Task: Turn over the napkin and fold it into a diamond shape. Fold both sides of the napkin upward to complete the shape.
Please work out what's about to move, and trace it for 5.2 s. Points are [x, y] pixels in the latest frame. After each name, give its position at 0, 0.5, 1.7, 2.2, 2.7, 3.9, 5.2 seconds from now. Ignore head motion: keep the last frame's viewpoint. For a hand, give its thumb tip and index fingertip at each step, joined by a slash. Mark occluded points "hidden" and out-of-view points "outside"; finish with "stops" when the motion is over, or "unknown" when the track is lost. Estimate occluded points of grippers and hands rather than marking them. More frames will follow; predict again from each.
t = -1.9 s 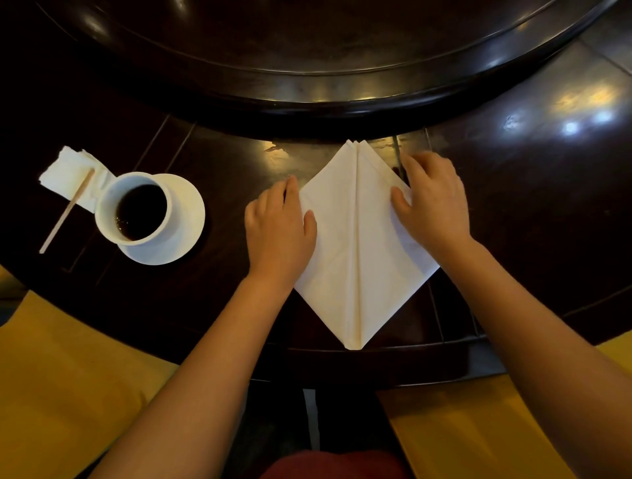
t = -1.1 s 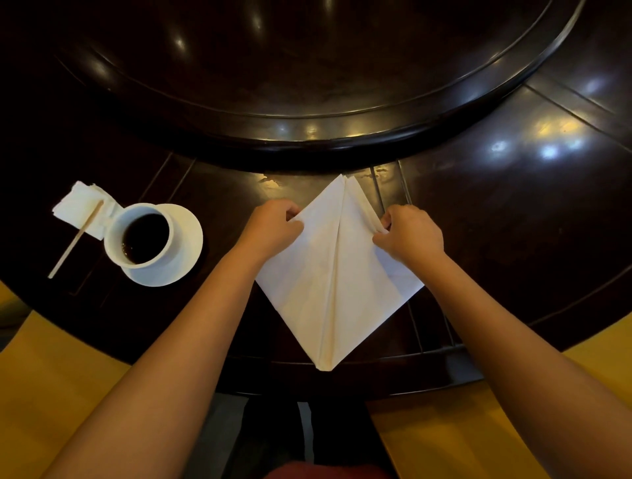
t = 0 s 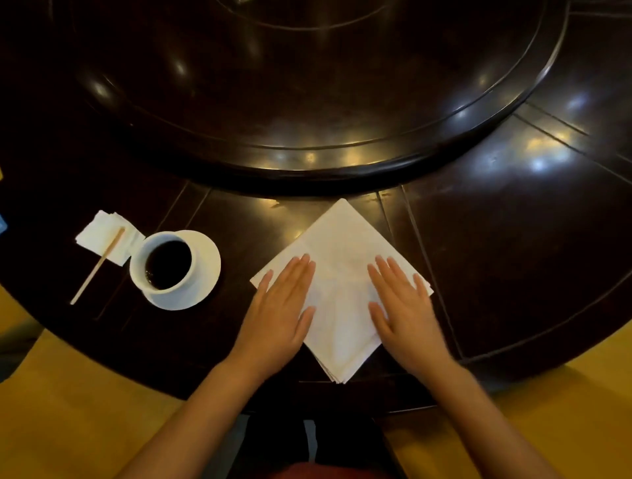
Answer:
white cloth napkin: [342, 286] [341, 281] [341, 281] [340, 279] [339, 283] [336, 273] [345, 268]
left hand: [314, 307]/[311, 263] [319, 276]/[303, 238] [342, 388]/[374, 353] [318, 339]/[331, 312] [298, 320]/[305, 312] [291, 263]/[293, 260] [345, 263]/[343, 229]
right hand: [369, 301]/[369, 263] [367, 275]/[388, 244] [335, 221]/[335, 189] [379, 350]/[362, 317] [377, 326]/[369, 322] [369, 248]/[367, 252] [394, 277]/[412, 247]

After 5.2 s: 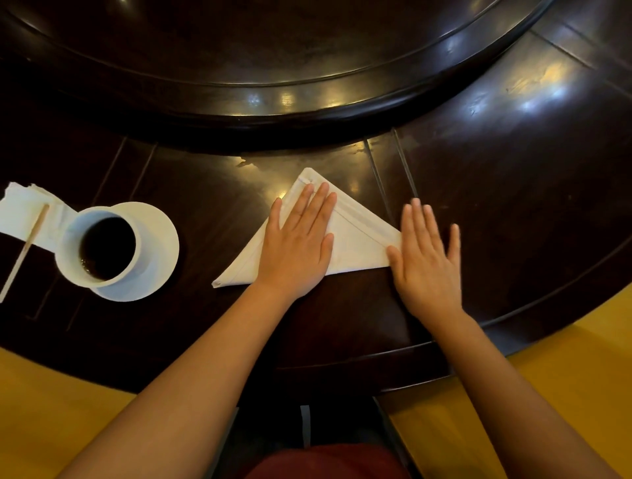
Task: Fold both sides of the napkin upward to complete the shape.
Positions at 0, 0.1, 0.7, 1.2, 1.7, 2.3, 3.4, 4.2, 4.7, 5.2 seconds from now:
white cloth napkin: [331, 237] [331, 237] [331, 237] [331, 237] [330, 237] [346, 225] [304, 239] stops
left hand: [331, 230]/[326, 190] [332, 231]/[327, 188] [292, 244]/[288, 203] [264, 310]/[247, 265] [335, 225]/[313, 179] [319, 194]/[311, 167] [305, 188]/[306, 187] [310, 232]/[311, 192] [272, 288]/[276, 251] [315, 302]/[301, 256]
right hand: [389, 243]/[409, 207] [401, 242]/[424, 207] [313, 216]/[309, 180] [309, 217]/[305, 178] [393, 253]/[412, 230] [408, 222]/[420, 211] [269, 286]/[269, 272] [314, 254]/[326, 215] [310, 252]/[316, 208] [311, 233]/[293, 185]

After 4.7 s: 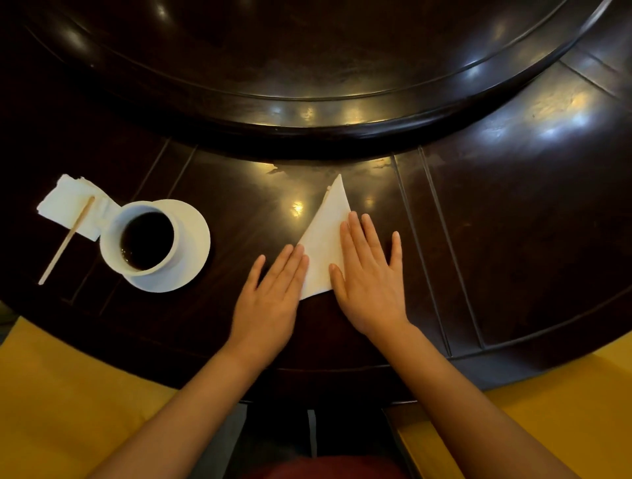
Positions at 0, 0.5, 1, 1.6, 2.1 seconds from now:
left hand: [294, 290]/[301, 255] [334, 308]/[324, 261] [348, 313]/[334, 267] [305, 328]/[286, 286] [284, 331]/[266, 288]
right hand: [334, 258]/[343, 216] [336, 240]/[321, 193] [343, 257]/[325, 221] [291, 274]/[267, 244] [270, 279]/[246, 246]

